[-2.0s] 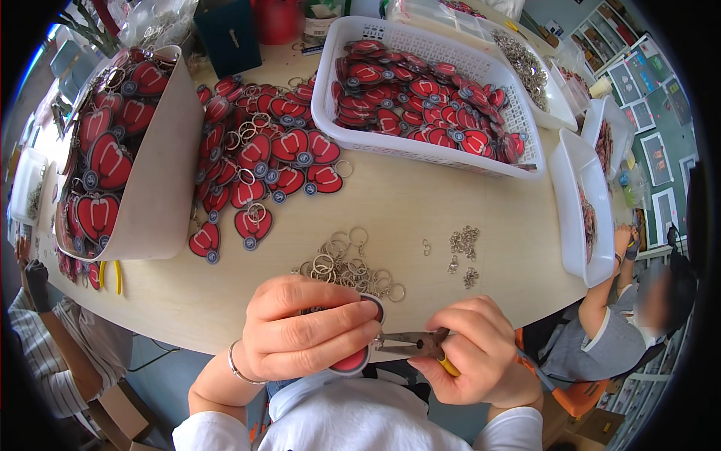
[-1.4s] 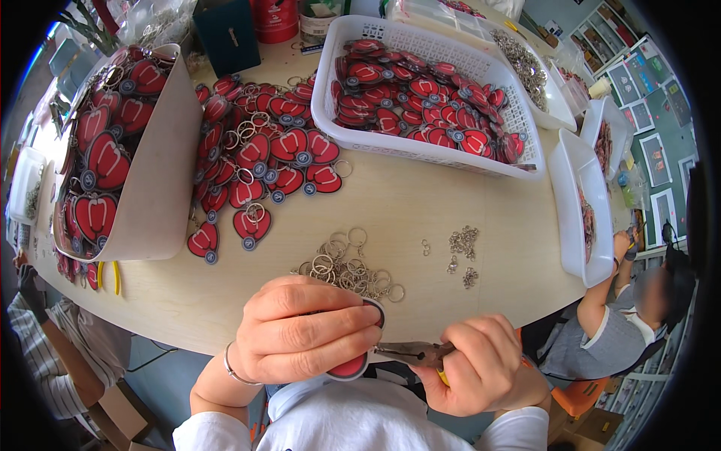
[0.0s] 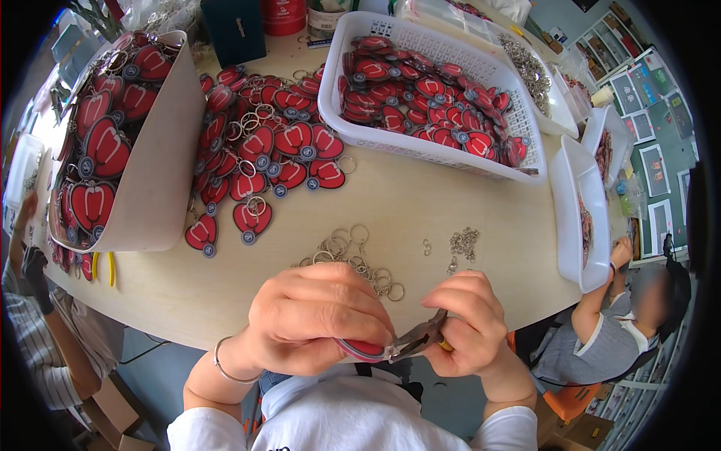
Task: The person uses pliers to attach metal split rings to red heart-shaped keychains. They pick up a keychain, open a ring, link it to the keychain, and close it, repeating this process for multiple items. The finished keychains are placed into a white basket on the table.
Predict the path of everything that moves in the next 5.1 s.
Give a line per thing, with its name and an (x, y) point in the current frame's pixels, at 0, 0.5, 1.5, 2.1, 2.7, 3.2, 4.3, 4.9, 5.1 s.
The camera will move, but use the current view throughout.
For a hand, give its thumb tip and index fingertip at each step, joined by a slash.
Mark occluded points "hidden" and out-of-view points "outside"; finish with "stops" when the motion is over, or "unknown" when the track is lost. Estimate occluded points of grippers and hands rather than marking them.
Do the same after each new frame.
yellow-handled pliers: (428, 334) (425, 339) (480, 254) (441, 231) (438, 235) (435, 241) (409, 237) (419, 257) (407, 273)
red heart keychain: hidden hidden hidden (443, 90) (345, 224) (365, 257) (364, 267) (361, 287) (363, 294)
left hand: (380, 351)/(384, 336) (378, 349)/(378, 345) (429, 132)/(409, 110) (438, 92)/(423, 86) (332, 221)/(331, 206) (369, 264)/(362, 242) (376, 281)/(368, 257) (357, 289)/(368, 275) (345, 297)/(367, 277)
right hand: (416, 337)/(446, 330) (415, 342)/(444, 335) (464, 251)/(474, 258) (436, 245)/(446, 245) (431, 253)/(441, 251) (417, 272)/(427, 265) (394, 273)/(394, 269) (386, 290)/(396, 281) (393, 288)/(408, 284)

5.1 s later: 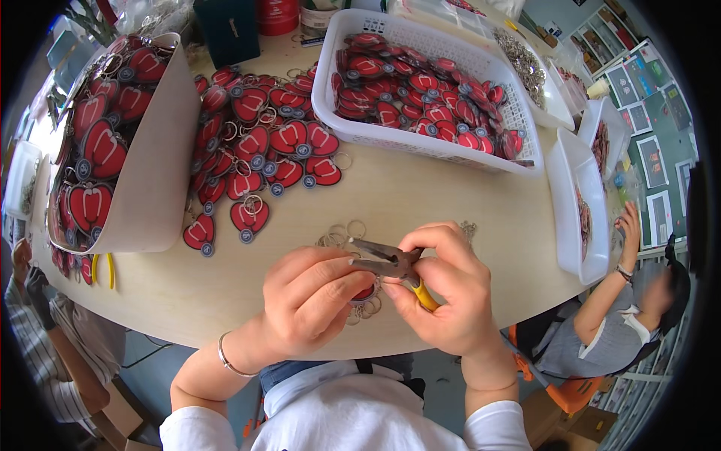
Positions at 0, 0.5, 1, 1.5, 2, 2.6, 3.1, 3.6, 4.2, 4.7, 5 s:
yellow-handled pliers: (404, 267) (412, 260) (380, 247) (412, 224) (403, 222) (415, 223) (442, 204) (421, 220) (417, 226) (421, 246) (349, 242)
red heart keychain: (360, 290) (354, 274) (316, 248) (346, 267) (351, 276) (359, 273) hidden hidden hidden hidden hidden
small metal jump ring: (376, 275) (368, 267) (346, 237) (372, 258) (377, 265) (380, 263) hidden hidden hidden hidden hidden
left hand: (343, 292)/(364, 272) (336, 281)/(353, 258) (336, 250)/(333, 237) (360, 269)/(360, 258) (361, 274)/(363, 264) (361, 272)/(364, 262) (381, 260)/(378, 251) (386, 261)/(375, 248) (390, 267)/(379, 244) (375, 268)/(375, 246) (325, 261)/(327, 249)
right hand: (391, 282)/(406, 279) (371, 274)/(380, 268) (383, 270)/(392, 260) (398, 262)/(403, 255) (389, 261)/(393, 255) (396, 264)/(402, 258) (415, 230)/(415, 223) (394, 232)/(408, 222) (387, 233)/(411, 227) (382, 244)/(399, 233) (341, 251)/(364, 252)

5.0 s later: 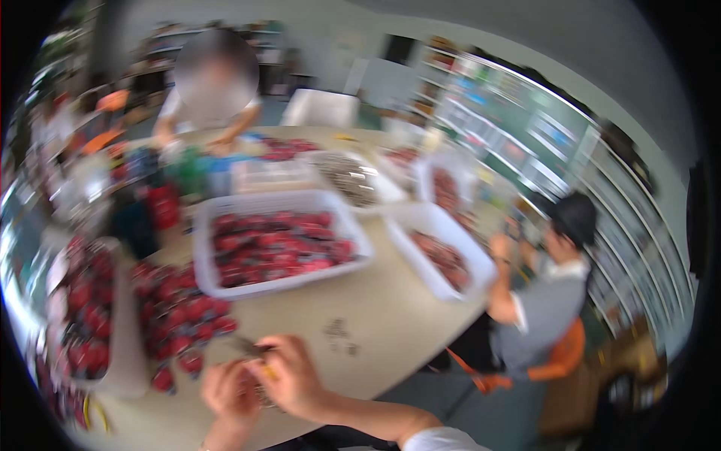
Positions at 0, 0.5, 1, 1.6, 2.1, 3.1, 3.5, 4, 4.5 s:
yellow-handled pliers: (258, 356) (357, 335) (290, 357) (280, 356) (282, 367) (327, 351) (324, 369) (333, 401) (346, 411)
red heart keychain: hidden hidden (235, 366) (231, 367) hidden hidden (252, 401) (293, 417) (299, 424)
small metal jump ring: hidden hidden hidden hidden hidden hidden hidden (300, 412) (311, 423)
left hand: (253, 374)/(249, 365) (249, 365)/(247, 361) (242, 357)/(239, 354) (238, 356)/(233, 351) (229, 359)/(225, 351) (240, 375)/(230, 371) (253, 396)/(249, 392) (284, 423)/(290, 409) (294, 426)/(300, 415)
right hand: (256, 363)/(268, 359) (350, 344)/(357, 344) (296, 367)/(304, 367) (283, 368)/(291, 366) (281, 378)/(290, 375) (316, 358)/(317, 351) (312, 381)/(317, 378) (334, 410)/(347, 402) (343, 418)/(359, 409)

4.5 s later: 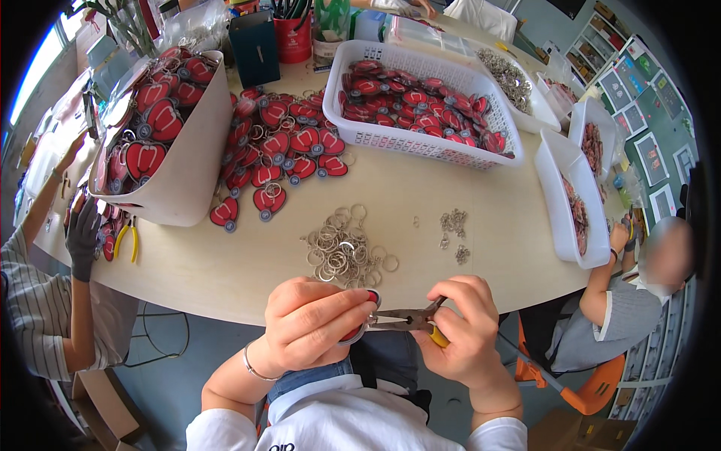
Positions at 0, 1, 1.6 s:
yellow-handled pliers: (420, 320) (419, 335) (424, 321)
right hand: (411, 328)/(437, 325) (422, 349)/(443, 344) (415, 332)/(440, 331)

